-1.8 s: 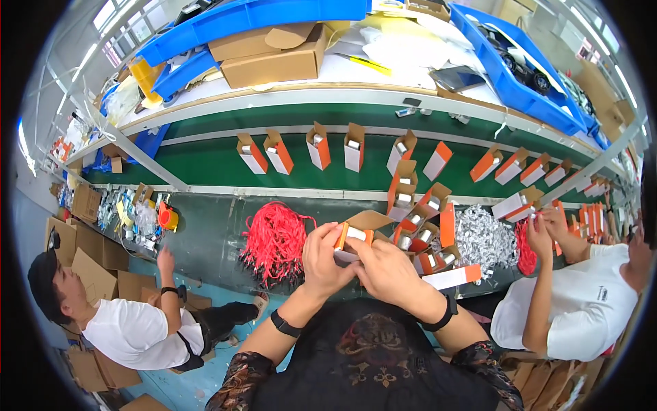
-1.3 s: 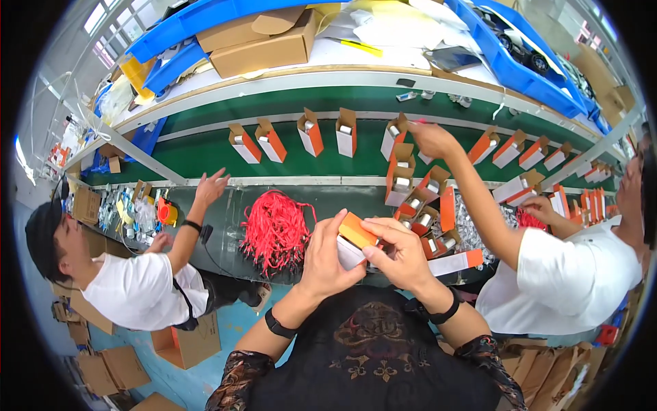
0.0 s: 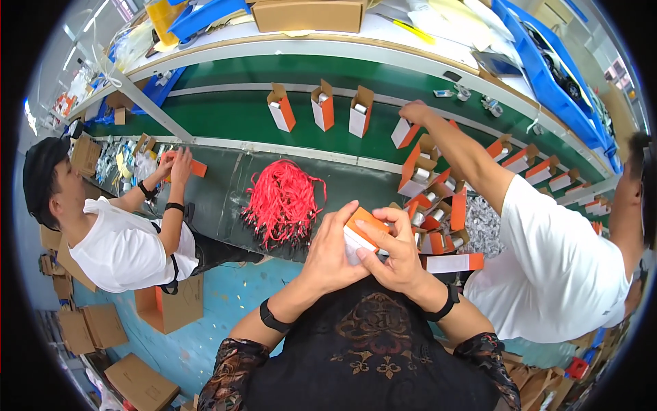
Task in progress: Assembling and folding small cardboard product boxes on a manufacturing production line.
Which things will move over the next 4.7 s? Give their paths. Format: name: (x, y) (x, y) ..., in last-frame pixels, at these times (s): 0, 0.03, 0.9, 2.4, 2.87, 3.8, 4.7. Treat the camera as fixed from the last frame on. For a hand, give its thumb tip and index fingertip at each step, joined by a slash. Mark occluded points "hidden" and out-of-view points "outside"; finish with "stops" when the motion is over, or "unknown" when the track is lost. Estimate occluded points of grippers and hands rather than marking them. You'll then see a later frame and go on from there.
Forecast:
orange and white product box: (364, 236) (364, 236) (350, 240) (243, 185) stops
red lanyard: hidden hidden hidden hidden hidden (338, 204) (405, 244)
left hand: (372, 258)/(352, 203) (372, 257)/(351, 203) (360, 256)/(336, 206) (234, 178)/(227, 177) (269, 197)/(270, 193) (327, 185)/(328, 181) (363, 212)/(378, 221)
right hand: (364, 252)/(359, 224) (362, 252)/(358, 223) (351, 243)/(341, 220) (444, 305)/(448, 296) (442, 303)/(447, 294) (356, 238)/(360, 205) (450, 261)/(446, 260)

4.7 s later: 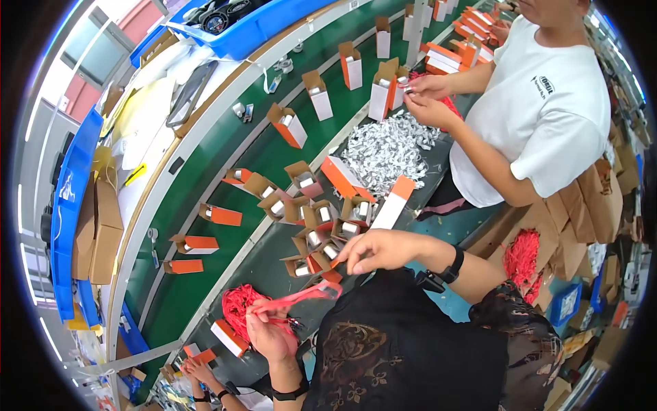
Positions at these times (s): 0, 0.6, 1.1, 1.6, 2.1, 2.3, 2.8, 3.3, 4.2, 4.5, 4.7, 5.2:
red lanyard: (298, 297) (254, 337) (265, 302) (267, 311) (293, 315) (293, 312) (291, 302) (270, 294) (294, 211) (223, 238) hidden hidden
small coiled white cable: hidden hidden (275, 277) (268, 305) (283, 321) (291, 309) (276, 299) (262, 288) (284, 208) (219, 239) hidden hidden
orange and white product box: (260, 188) (260, 188) (260, 188) (260, 188) (260, 188) (260, 188) (260, 188) (260, 188) (253, 199) (224, 237) (228, 266) (252, 295)
left hand: (247, 317)/(265, 306) (257, 336)/(265, 329) (237, 313)/(258, 316) (258, 315)/(269, 309) (292, 327)/(309, 321) (283, 319)/(299, 320) (297, 313)/(298, 309) (271, 292)/(282, 279) (246, 199)/(249, 203) (219, 241)/(218, 231) (223, 271)/(223, 263) (243, 300)/(243, 289)
right hand: (352, 255)/(350, 255) (381, 170)/(381, 168) (288, 285)/(278, 276) (274, 311)/(268, 308) (280, 324)/(281, 323) (309, 310)/(303, 306) (302, 314)/(299, 309) (276, 294)/(267, 289) (299, 214)/(296, 210) (241, 242)/(233, 240) (248, 270)/(243, 268) (258, 297)/(261, 294)

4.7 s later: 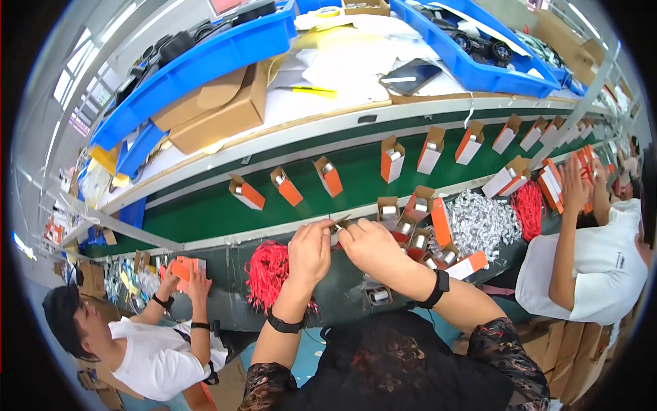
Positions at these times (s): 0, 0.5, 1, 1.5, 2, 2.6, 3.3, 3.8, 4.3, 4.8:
orange and white product box: (338, 229) (342, 267) (355, 307) (364, 308) (369, 312) (373, 311) (367, 304) (240, 272) (236, 282) (236, 282)
bunch of red lanyards: (271, 275) (271, 275) (271, 275) (271, 275) (271, 275) (271, 275) (271, 275) (271, 275) (271, 275) (293, 274)
left hand: (327, 229)/(330, 223) (329, 267)/(334, 257) (315, 268)/(329, 263) (333, 271)/(357, 260) (353, 284)/(357, 268) (375, 295)/(358, 261) (375, 323)/(358, 279) (254, 283)/(234, 281) (274, 272)/(250, 269) (319, 273)/(287, 270)
right hand: (352, 244)/(351, 240) (344, 272)/(348, 271) (362, 312)/(364, 277) (364, 301)/(362, 287) (370, 298)/(376, 279) (382, 287)/(368, 276) (372, 298)/(358, 281) (406, 285)/(403, 271) (426, 304)/(425, 292) (426, 318)/(426, 305)

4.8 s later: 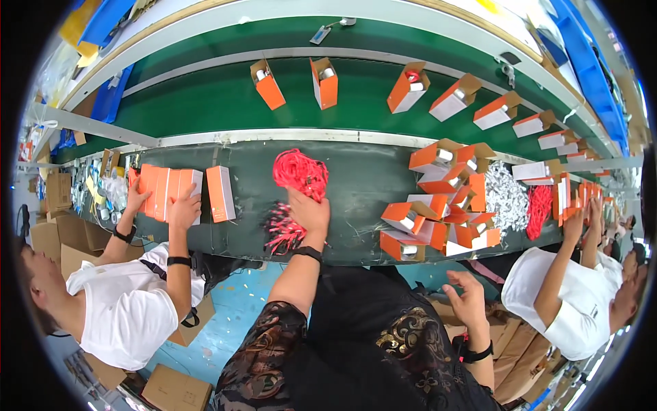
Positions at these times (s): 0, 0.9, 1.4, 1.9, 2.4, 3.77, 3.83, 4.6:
bunch of red lanyards: (298, 195) (344, 204) (333, 199) (326, 199) stops
red lanyard: hidden hidden hidden hidden hidden (350, 308) (340, 295) (484, 272)
left hand: (324, 198)/(287, 187) (342, 238)/(309, 207) (332, 223)/(302, 195) (311, 161)/(302, 146) (356, 181)/(352, 173) unknown
right hand: (447, 289)/(450, 274) (438, 282)/(441, 268) (445, 280)/(448, 268) (449, 294)/(454, 282) (444, 290)/(449, 278) (373, 268)/(358, 273) (397, 274)/(381, 278) (528, 321)/(497, 329)

